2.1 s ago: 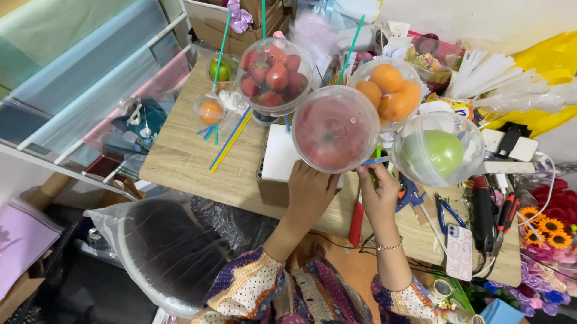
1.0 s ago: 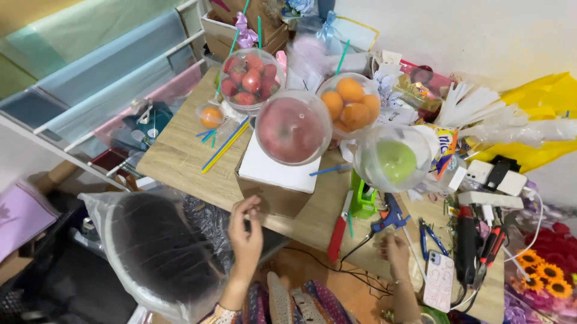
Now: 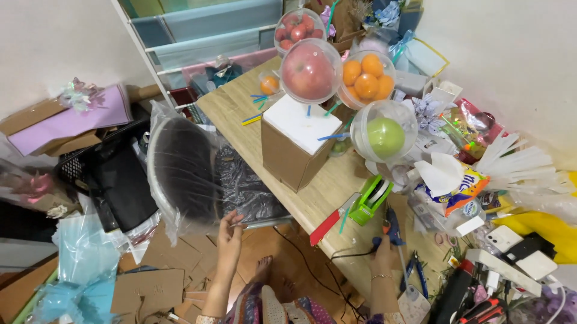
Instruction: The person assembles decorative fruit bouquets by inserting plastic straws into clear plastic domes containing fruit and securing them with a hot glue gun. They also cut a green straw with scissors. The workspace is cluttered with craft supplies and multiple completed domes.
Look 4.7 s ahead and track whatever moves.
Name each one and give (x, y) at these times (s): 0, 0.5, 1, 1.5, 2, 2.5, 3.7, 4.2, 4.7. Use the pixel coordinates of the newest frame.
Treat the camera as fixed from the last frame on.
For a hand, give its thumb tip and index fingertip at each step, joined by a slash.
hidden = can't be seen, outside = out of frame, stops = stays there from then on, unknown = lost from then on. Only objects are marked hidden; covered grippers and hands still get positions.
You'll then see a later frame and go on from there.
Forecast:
clear dome with green fruit on a blue straw: (384, 132) (384, 132) (384, 132) (379, 133) (384, 140) (381, 139) (418, 117) (427, 92) (429, 72)
blue hot glue gun: (391, 229) (415, 231) (392, 230) (319, 119) stops
left hand: (239, 225)/(237, 212) (273, 196)/(274, 183) (287, 134)/(295, 130) (318, 133)/(333, 113) (321, 121)/(324, 120) (319, 135)/(327, 131) (316, 151)/(312, 137) (314, 140)/(312, 131) (316, 137)/(316, 135)
right hand: (383, 235)/(381, 237) (395, 237)/(409, 239) (390, 239)/(394, 239) (347, 170)/(359, 162) (342, 147)/(349, 142) (343, 149)/(341, 143) (360, 131)/(362, 134) (373, 109)/(378, 114) (372, 99)/(377, 105)

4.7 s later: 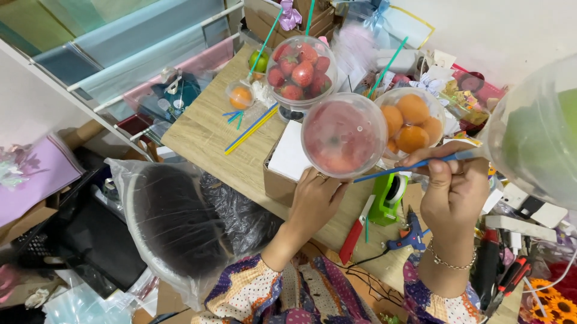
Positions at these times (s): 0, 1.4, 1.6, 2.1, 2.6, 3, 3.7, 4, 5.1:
clear dome with green fruit on a blue straw: (539, 137) (535, 150) (535, 158) (536, 173) (539, 165) (525, 158) (449, 178) stops
left hand: (346, 183)/(345, 180) (348, 187)/(347, 185) (349, 187)/(347, 187) (353, 188)/(347, 187) (369, 177)/(366, 167) (363, 175)/(362, 165) (356, 172)/(359, 161) (355, 172)/(359, 161) (342, 196)/(346, 177)
right hand: (439, 157)/(438, 157) (422, 168)/(421, 163) (423, 173)/(421, 167) (424, 183)/(420, 178) (412, 180)/(407, 174) (405, 177)/(399, 172) (365, 186)/(361, 184) (364, 187)/(361, 186) (358, 187)/(361, 175)

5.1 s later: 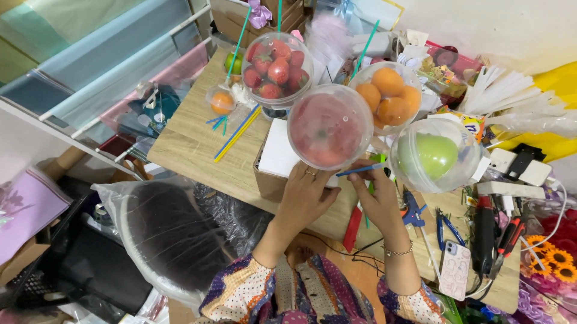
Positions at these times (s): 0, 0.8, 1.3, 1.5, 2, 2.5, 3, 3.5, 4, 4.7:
clear dome with green fruit on a blue straw: (436, 155) (434, 157) (503, 140) (555, 146) (535, 122) (527, 124) (513, 121) (467, 135) (431, 158) (436, 162)
left hand: (337, 187)/(339, 167) (328, 179)/(330, 170) (340, 183)/(332, 169) (339, 183)/(328, 169) (339, 181)/(332, 164) (341, 182)/(333, 167) (342, 183)/(330, 168) (343, 178)/(355, 161) (348, 168)/(360, 156) (340, 180)/(337, 168)
right hand: (352, 176)/(354, 163) (355, 179)/(357, 166) (394, 161)/(386, 160) (490, 147)/(492, 143) (435, 145)/(431, 144) (423, 148)/(417, 147) (398, 149)/(391, 146) (375, 160)/(366, 158) (357, 170)/(352, 169) (359, 171)/(352, 168)

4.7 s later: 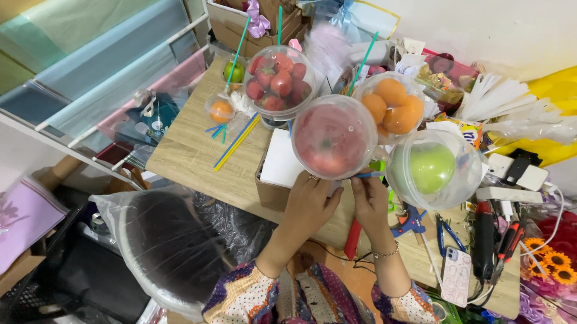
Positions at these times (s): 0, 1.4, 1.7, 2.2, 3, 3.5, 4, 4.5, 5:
clear dome with green fruit on a blue straw: (435, 170) (445, 176) (445, 176) (450, 166) (464, 170) (459, 171) (447, 166) (434, 163) (427, 158)
blue hot glue gun: (410, 221) (430, 225) (454, 239) (385, 245) (342, 225) (345, 226) (357, 222) (379, 215) (394, 208)
left hand: (339, 189)/(336, 177) (253, 195)/(254, 180) (272, 196)/(276, 186) (358, 190)/(361, 160) (347, 178)/(357, 157) (350, 181)/(361, 164) (357, 166)/(356, 147) (367, 176)/(363, 170) (359, 179)/(367, 173)
right hand: (358, 179)/(351, 176) (419, 220)/(425, 225) (440, 241)/(444, 245) (381, 250)/(385, 235) (358, 238)/(362, 235) (359, 243)/(363, 248) (363, 236)/(360, 234) (367, 226)/(366, 226) (373, 210)/(379, 208)

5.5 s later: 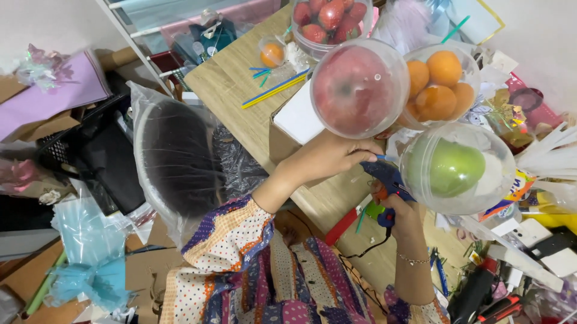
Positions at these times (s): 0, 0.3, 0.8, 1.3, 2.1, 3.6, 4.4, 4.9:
blue hot glue gun: (389, 181) (391, 172) (390, 177) (390, 188) (356, 214) (369, 230) (384, 202) (442, 248)
left hand: (375, 155)/(383, 153) (377, 154)/(383, 151) (378, 153)/(381, 151) (376, 157)/(382, 153) (307, 141)/(320, 139) (316, 146)/(322, 146) (334, 151)/(341, 152) (262, 150)/(268, 144)
right hand: (374, 184)/(381, 185) (382, 174)/(384, 172) (382, 182)/(388, 183) (376, 203)/(379, 203) (343, 229)/(350, 229) (345, 230)/(350, 224) (366, 211)/(367, 205) (436, 238)/(441, 234)

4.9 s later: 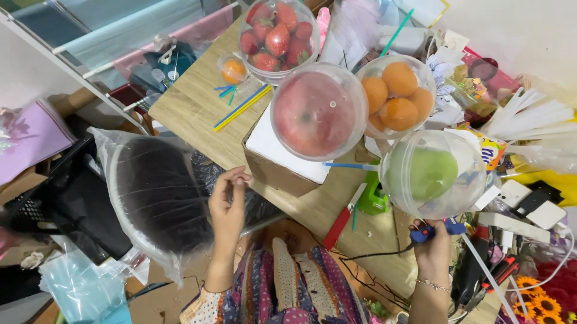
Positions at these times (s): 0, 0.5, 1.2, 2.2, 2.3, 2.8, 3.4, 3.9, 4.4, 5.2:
blue hot glue gun: (435, 229) (413, 223) (401, 226) (406, 225) (406, 225) (406, 225) (406, 225) (406, 225) hidden hidden
left hand: (240, 178)/(245, 170) (236, 185)/(235, 173) (319, 180)/(329, 182) (356, 226)/(363, 226) (349, 222)/(357, 222) (227, 189)/(237, 186) (184, 154)/(195, 154) (207, 127)/(217, 127) (250, 107)/(254, 107) (305, 61)/(306, 67)
right hand: (427, 221)/(431, 216) (408, 222)/(406, 218) (406, 198)/(403, 196) (387, 240)/(394, 229) (385, 237)/(393, 228) (360, 217)/(370, 225) (312, 220)/(312, 216) (307, 228)/(303, 227) (324, 240)/(321, 234) (331, 257)/(329, 251)

